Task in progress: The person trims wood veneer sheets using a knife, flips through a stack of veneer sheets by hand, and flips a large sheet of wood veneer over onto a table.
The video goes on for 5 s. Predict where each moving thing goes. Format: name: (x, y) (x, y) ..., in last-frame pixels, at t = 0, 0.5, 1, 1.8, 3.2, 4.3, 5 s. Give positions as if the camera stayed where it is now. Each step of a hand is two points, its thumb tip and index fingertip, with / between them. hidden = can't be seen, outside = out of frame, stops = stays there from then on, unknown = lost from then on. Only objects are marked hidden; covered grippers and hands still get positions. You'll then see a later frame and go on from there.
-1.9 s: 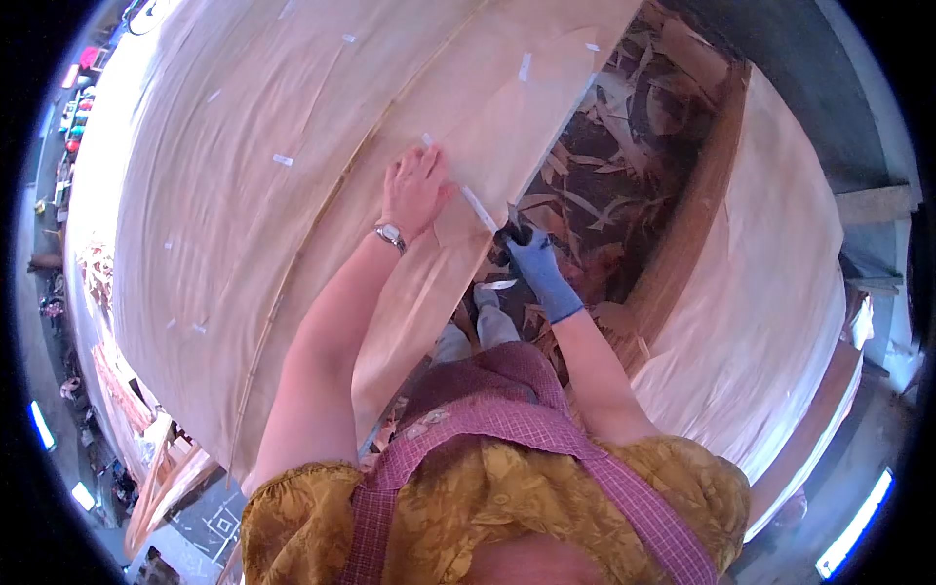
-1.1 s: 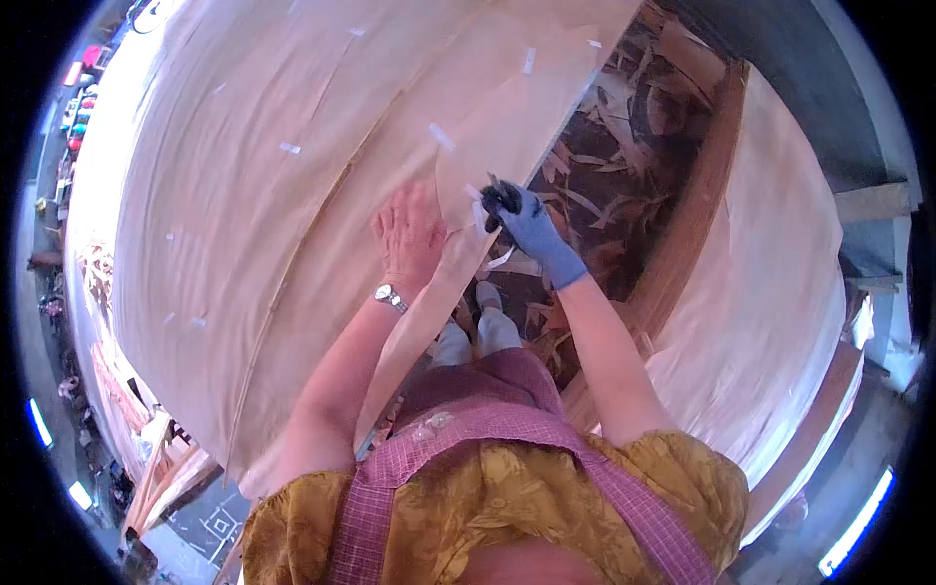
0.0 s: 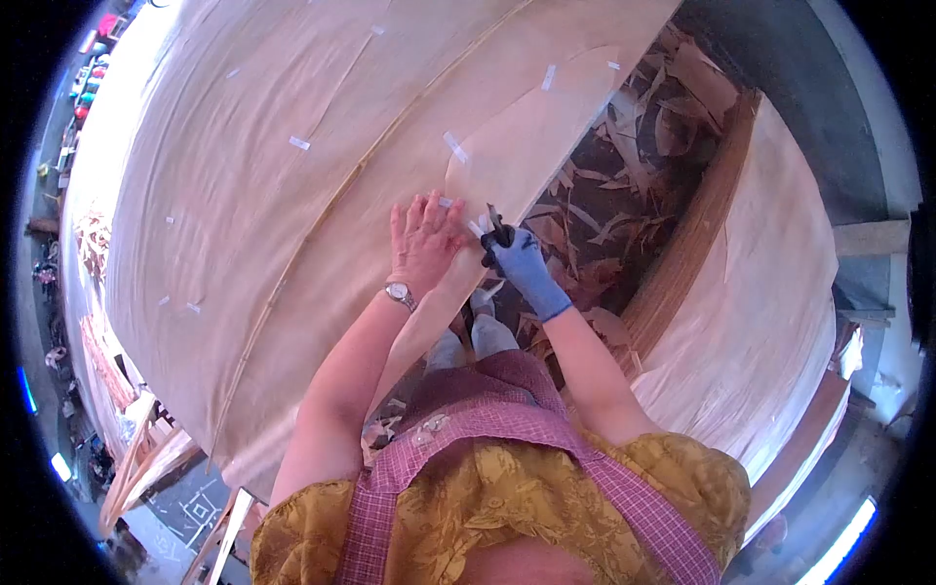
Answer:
small trimming knife: (496, 221) (475, 238) (538, 223) (629, 65) (478, 124) (632, 356) (638, 367)
left hand: (458, 236)/(460, 200) (438, 274)/(452, 243) (449, 276)/(455, 246) (632, 83)/(628, 52) (364, 96)/(327, 79) (327, 346)/(307, 325) (336, 353)/(313, 331)
right hand: (481, 235)/(485, 243) (457, 252)/(463, 254) (551, 239)/(556, 221) (633, 70)/(635, 64) (458, 132)/(472, 119) (631, 365)/(638, 362) (634, 371)/(639, 365)

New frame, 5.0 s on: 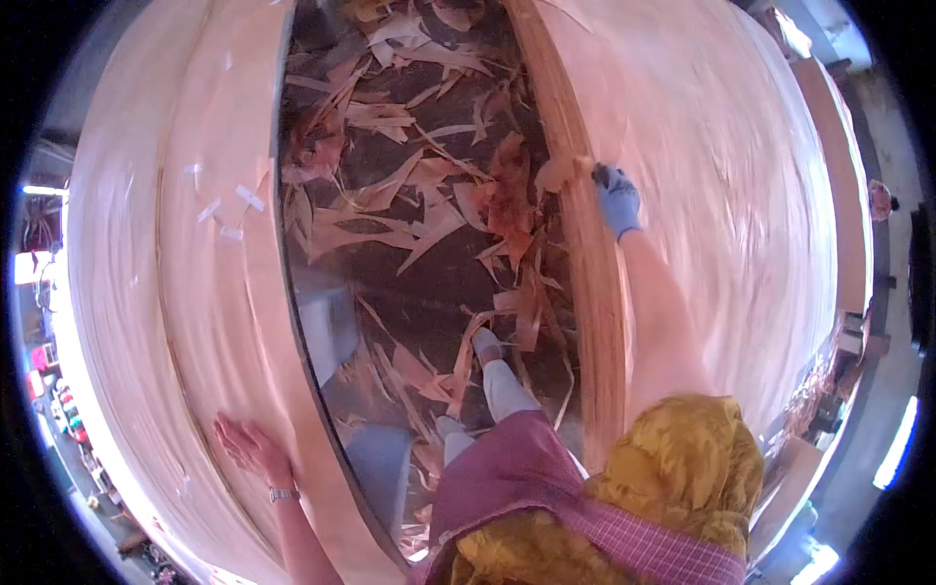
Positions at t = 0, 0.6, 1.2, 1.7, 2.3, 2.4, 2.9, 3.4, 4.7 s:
small trimming knife: (598, 173) (481, 481) (418, 576) outside outside hidden hidden hidden outside
long thin bamboo stick: (164, 310) (164, 310) (164, 310) (197, 475) (235, 550) (240, 558) (193, 571) (152, 539) hidden
large taped veneer sheet: (154, 285) (154, 285) (154, 285) (154, 285) (154, 285) (154, 285) (159, 514) outside (182, 552)
narrow veneer scrap: (562, 173) (456, 468) hidden hidden hidden hidden hidden hidden hidden
left hand: (245, 422)/(218, 416) outside/(257, 557) unknown
right hand: (597, 180)/(598, 171) (494, 492)/(493, 478) (463, 554)/(455, 541) outside outside outside outside outside outside

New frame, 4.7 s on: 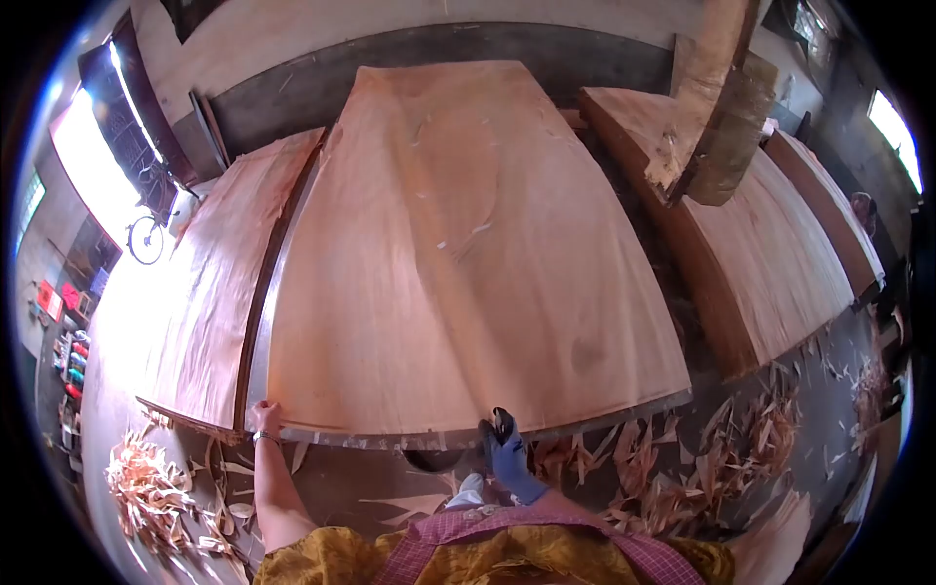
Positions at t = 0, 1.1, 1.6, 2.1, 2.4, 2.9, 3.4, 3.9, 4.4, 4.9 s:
small trimming knife: (499, 421) (814, 294) (841, 266) (835, 283) (830, 304) (822, 314) (814, 315) (807, 324) stops
long thin bamboo stick: hidden hidden hidden (839, 227) (837, 239) (833, 245) (825, 248) hidden hidden hidden
large taped veneer sheet: (461, 241) (703, 230) (755, 227) (755, 237) (750, 246) (747, 250) (745, 256) (748, 279) (745, 284) (746, 297)
left hand: (278, 404)/(275, 404) (723, 286)/(710, 291) (766, 301)/(766, 304) (772, 307)/(771, 309) (776, 325)/(770, 325) (775, 334)/(768, 336) (773, 332)/(764, 332) (770, 344)/(771, 348) (762, 353)/(756, 359) (760, 358)/(758, 360)
right hand: (484, 426)/(495, 412) (810, 291)/(805, 296) (837, 264)/(834, 269) (832, 281)/(831, 286) (827, 301)/(825, 306) (819, 310)/(819, 314) (813, 312)/(810, 315) (805, 324)/(802, 325) stops

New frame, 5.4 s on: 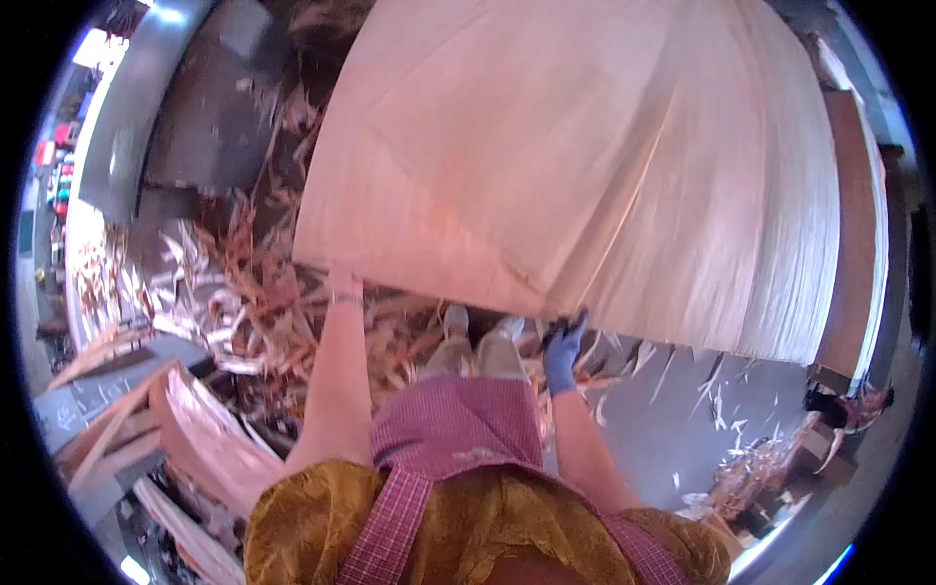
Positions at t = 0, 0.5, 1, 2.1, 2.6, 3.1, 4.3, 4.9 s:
small trimming knife: (578, 319) (565, 342) hidden hidden hidden hidden hidden hidden
long thin bamboo stick: hidden (647, 158) (712, 197) (726, 136) (720, 131) (722, 127) (612, 62) (555, 97)
large taped veneer sheet: (519, 132) (565, 80) (620, 116) (622, 74) stops
dark-streaked veneer piece: hidden hidden outside outside (609, 7) outside hidden hidden
left hand: (351, 268)/(348, 266) (453, 284)/(449, 258) (445, 276)/(455, 252) (619, 140)/(610, 113) (632, 77)/(616, 60) outside (307, 431)/(287, 437) (281, 385)/(278, 381)
right hand: (560, 320)/(579, 309) (554, 339)/(559, 332) (645, 378)/(648, 376) (716, 270)/(714, 277) (706, 265)/(706, 272) (709, 264)/(707, 271) (663, 320)/(657, 334) (598, 359)/(601, 366)

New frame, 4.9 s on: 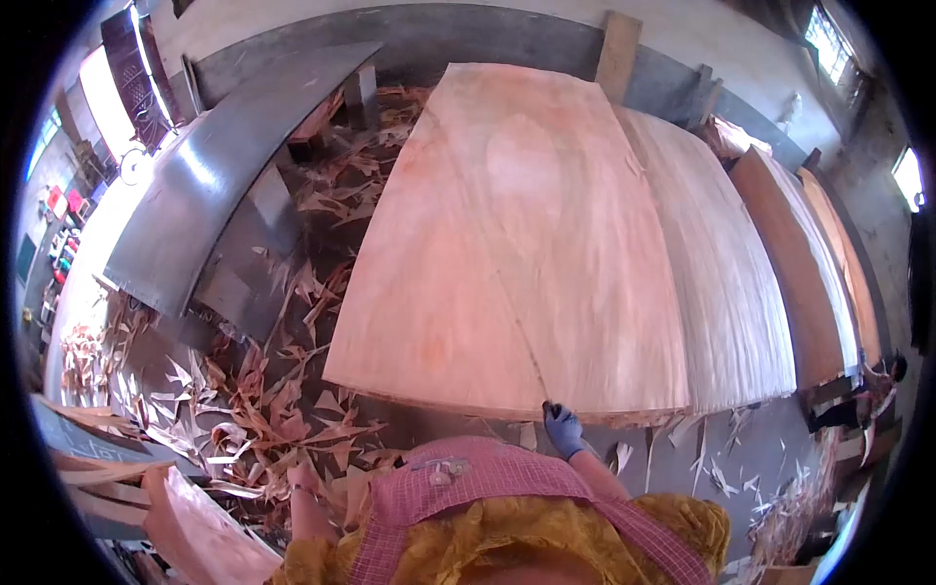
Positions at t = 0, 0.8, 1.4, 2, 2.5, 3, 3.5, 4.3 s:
small trimming knife: hidden hidden hidden (628, 406) (643, 415) (640, 426) (653, 395) (672, 342)
long thin bamboo stick: (493, 263) (473, 265) (506, 292) (524, 247) stops
large taped veneer sheet: (519, 227) (519, 227) (519, 227) (519, 227) (519, 227) (671, 328) (672, 307) (651, 270)
stack of veneer sheets: (519, 246) (519, 246) (519, 246) (519, 246) (519, 246) (664, 365) (674, 354) (660, 316)
left hand: (309, 462)/(306, 461) (356, 458)/(355, 462) (410, 434)/(407, 437) (549, 388)/(549, 369) (634, 412)/(651, 386) (646, 397)/(662, 380) (651, 397)/(656, 375) (666, 340)/(657, 341)
right hand: (546, 406)/(552, 416) (579, 411)/(583, 418) (571, 369)/(569, 375) (628, 400)/(631, 403) (643, 410)/(641, 412) (643, 421)/(639, 422) (683, 374)/(687, 369) (661, 342)/(672, 340)

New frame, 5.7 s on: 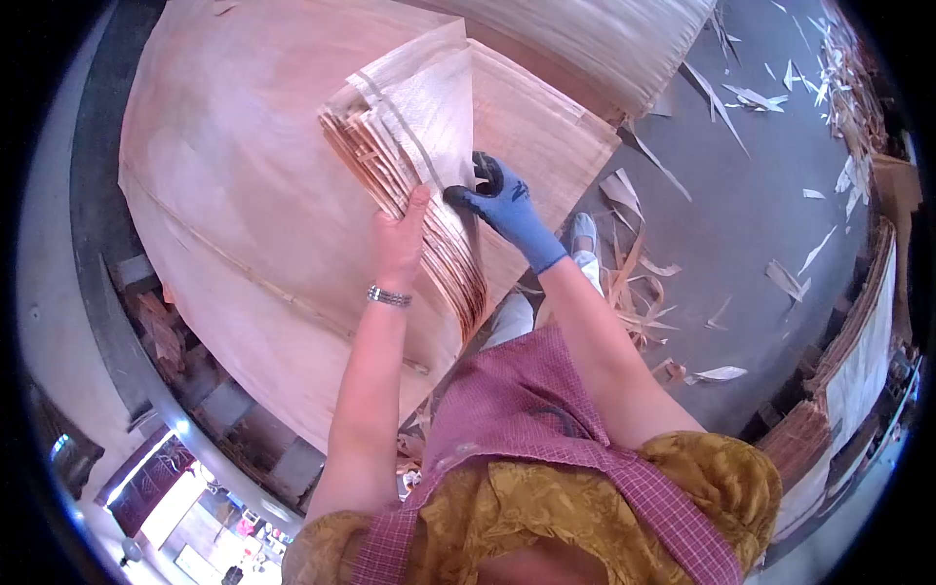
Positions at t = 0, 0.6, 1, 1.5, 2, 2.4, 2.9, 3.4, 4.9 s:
small trimming knife: (481, 167) (547, 186) (527, 175) (500, 161) (480, 165) (496, 159) (518, 162) (591, 197) (504, 172)
right hand: (456, 190)/(470, 159) (526, 190)/(523, 181) (516, 192)/(544, 167) (473, 175)/(482, 161) (455, 189)/(487, 148) (467, 177)/(475, 156) (497, 168)/(496, 170) (573, 192)/(592, 182) (474, 188)/(482, 177)

